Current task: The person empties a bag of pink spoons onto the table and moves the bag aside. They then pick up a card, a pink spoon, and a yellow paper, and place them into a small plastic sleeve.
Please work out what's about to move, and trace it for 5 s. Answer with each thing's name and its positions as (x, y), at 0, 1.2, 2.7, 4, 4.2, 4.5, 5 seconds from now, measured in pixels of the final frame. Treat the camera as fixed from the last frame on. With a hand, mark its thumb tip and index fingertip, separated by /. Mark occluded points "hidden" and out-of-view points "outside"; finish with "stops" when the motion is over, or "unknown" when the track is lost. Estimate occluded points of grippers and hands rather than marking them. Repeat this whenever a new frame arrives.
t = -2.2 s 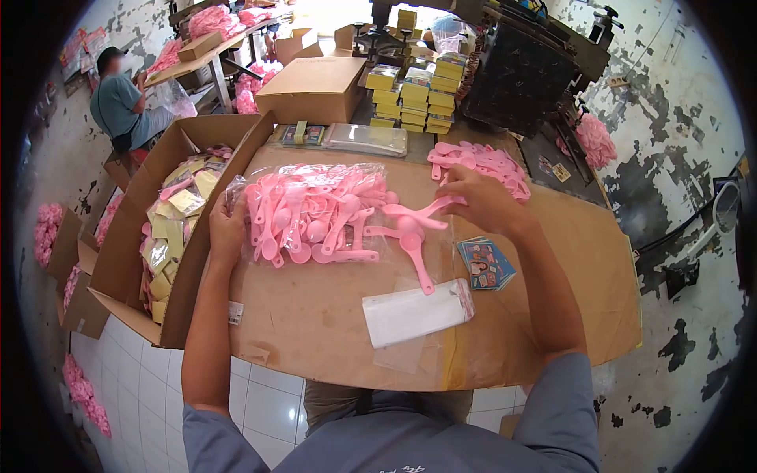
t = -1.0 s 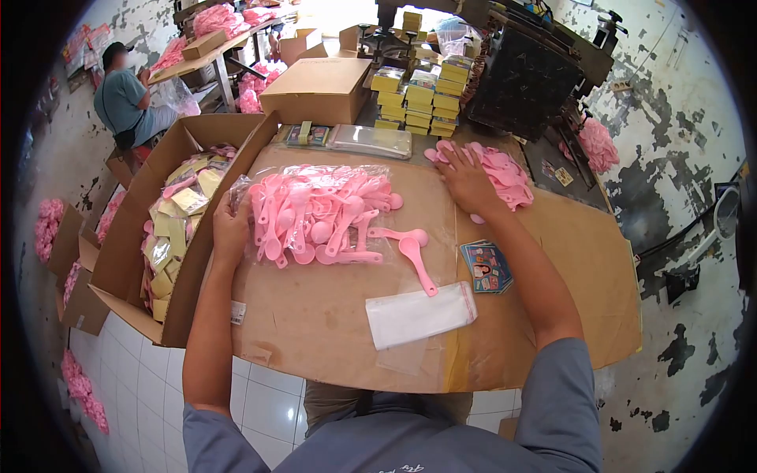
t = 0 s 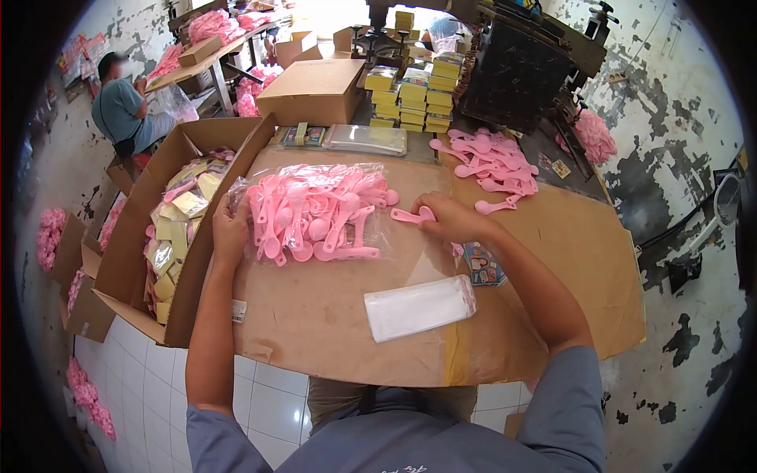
bunch of pink spoons: hidden hidden (391, 198) (457, 161) (486, 154) hidden hidden
pink spoon: hidden hidden hidden (397, 212) (397, 212) (402, 214) (484, 147)
left hand: (246, 196)/(246, 190) (243, 193)/(248, 190) (228, 191)/(238, 188) stops
right hand: (421, 224)/(419, 214) (448, 217)/(443, 212) (410, 198)/(402, 186) (478, 143)/(478, 147) (490, 144)/(499, 137) (408, 207)/(406, 199) (495, 153)/(499, 142)

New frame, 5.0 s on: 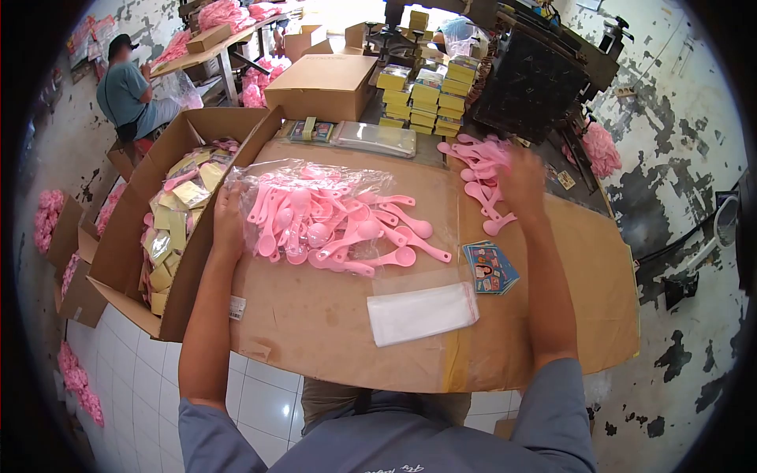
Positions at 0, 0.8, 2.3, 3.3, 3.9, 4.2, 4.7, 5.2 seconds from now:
pink spoon: (413, 223) (495, 144) hidden hidden hidden hidden hidden hidden
pink spoon: hidden hidden hidden (377, 219) (399, 231) (412, 253) (410, 248) hidden
right hand: (505, 162)/(510, 151) (494, 159)/(494, 146) (394, 243)/(390, 225) (391, 224)/(382, 207) (426, 238)/(419, 228) (437, 259)/(422, 241) (428, 253)/(417, 239) (396, 234)/(393, 222)

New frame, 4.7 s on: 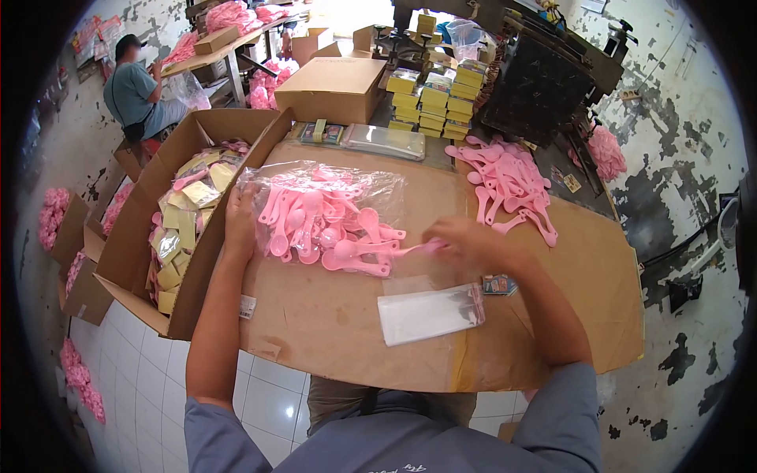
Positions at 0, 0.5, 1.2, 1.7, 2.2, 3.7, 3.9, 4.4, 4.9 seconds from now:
bunch of pink spoons: hidden (375, 231) (373, 236) (464, 196) hidden hidden hidden hidden hidden
bunch of pink spoons: hidden hidden hidden hidden hidden (366, 199) (369, 203) (447, 184) hidden
left hand: (249, 184)/(256, 181) (248, 183)/(255, 180) (247, 184)/(255, 181) (249, 184)/(256, 180) (248, 184)/(255, 180) (262, 187)/(276, 187) (262, 185)/(269, 174) stops
right hand: (438, 253)/(428, 240) (406, 235)/(403, 223) (395, 252)/(383, 231) (488, 204)/(466, 195) (459, 212)/(447, 194) (380, 206)/(369, 185) (385, 210)/(371, 196) (475, 183)/(464, 171) (420, 228)/(405, 204)

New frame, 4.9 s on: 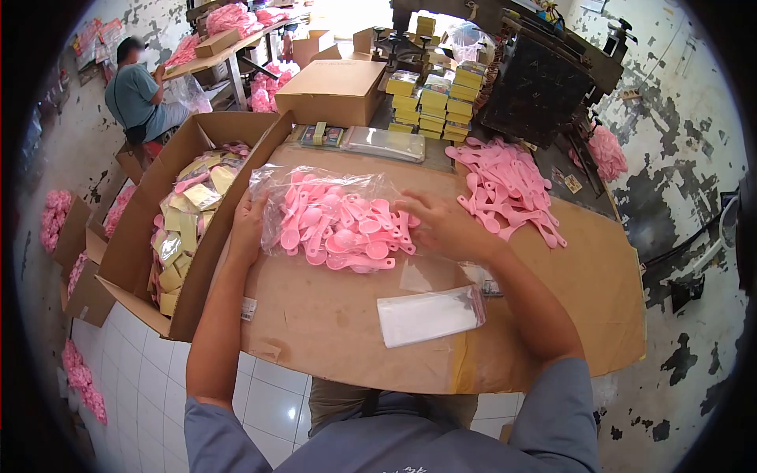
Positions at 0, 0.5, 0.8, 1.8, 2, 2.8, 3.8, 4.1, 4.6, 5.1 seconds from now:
bunch of pink spoons: (403, 223) (493, 174) (515, 165) hidden hidden hidden hidden hidden hidden hidden
bunch of pink spoons: hidden hidden hidden (382, 221) (379, 221) (486, 174) hidden hidden hidden hidden
right hand: (419, 230)/(404, 206) (507, 188)/(500, 173) (526, 172)/(521, 154) (475, 182)/(469, 157) (398, 239)/(382, 217) (501, 176)/(499, 155) (520, 173)/(521, 164) (388, 216)/(385, 207) (473, 184)/(466, 173) (395, 245)/(385, 229)

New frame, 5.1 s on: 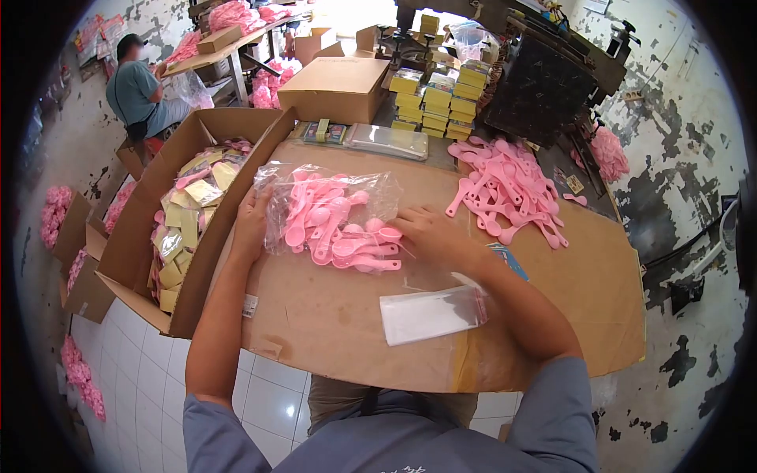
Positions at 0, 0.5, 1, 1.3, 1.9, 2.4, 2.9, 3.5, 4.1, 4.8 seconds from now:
bunch of pink spoons: hidden (392, 238) (399, 234) (399, 224) hidden hidden hidden hidden hidden hidden
bunch of pink spoons: hidden (370, 257) (370, 257) (370, 257) (374, 254) (453, 201) hidden hidden hidden hidden
bunch of pink spoons: hidden hidden hidden hidden hidden hidden (376, 241) (456, 194) hidden hidden
left hand: (268, 187)/(277, 179) (269, 186)/(277, 179) (270, 186)/(278, 178) (273, 190)/(278, 177) (290, 214)/(286, 186) (274, 191)/(285, 188) (283, 198)/(283, 183) (286, 198)/(289, 195) (283, 194)/(280, 174) (295, 204)/(284, 180)
right hand: (398, 243)/(388, 226) (426, 228)/(405, 201) (420, 243)/(423, 227) (419, 240)/(414, 221) (392, 266)/(385, 244) (475, 216)/(469, 207) (381, 256)/(379, 232) (480, 209)/(472, 196) (390, 225)/(373, 211) (500, 168)/(498, 163)

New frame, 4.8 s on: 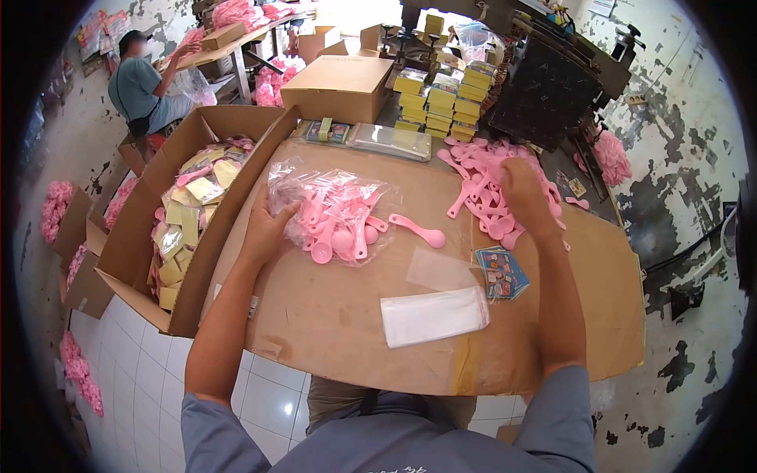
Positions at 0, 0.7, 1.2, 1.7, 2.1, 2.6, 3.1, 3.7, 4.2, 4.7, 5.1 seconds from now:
pink spoon: (419, 231) (505, 160) hidden hidden hidden hidden hidden hidden hidden hidden hidden
bunch of pink spoons: hidden hidden hidden (381, 217) (378, 224) (446, 200) hidden hidden hidden hidden hidden
bunch of pink spoons: hidden hidden hidden hidden hidden hidden (366, 226) (446, 185) hidden hidden hidden
bunch of pink spoons: hidden hidden hidden hidden hidden hidden hidden hidden (363, 217) (436, 201) hidden
right hand: (504, 171)/(501, 165) (508, 162)/(512, 154) (375, 226)/(364, 212) (504, 163)/(508, 153) (383, 225)/(377, 210) (468, 204)/(461, 195) (392, 231)/(374, 218) (477, 192)/(466, 178) (384, 222)/(380, 214) (462, 208)/(463, 199) (414, 229)/(412, 208)

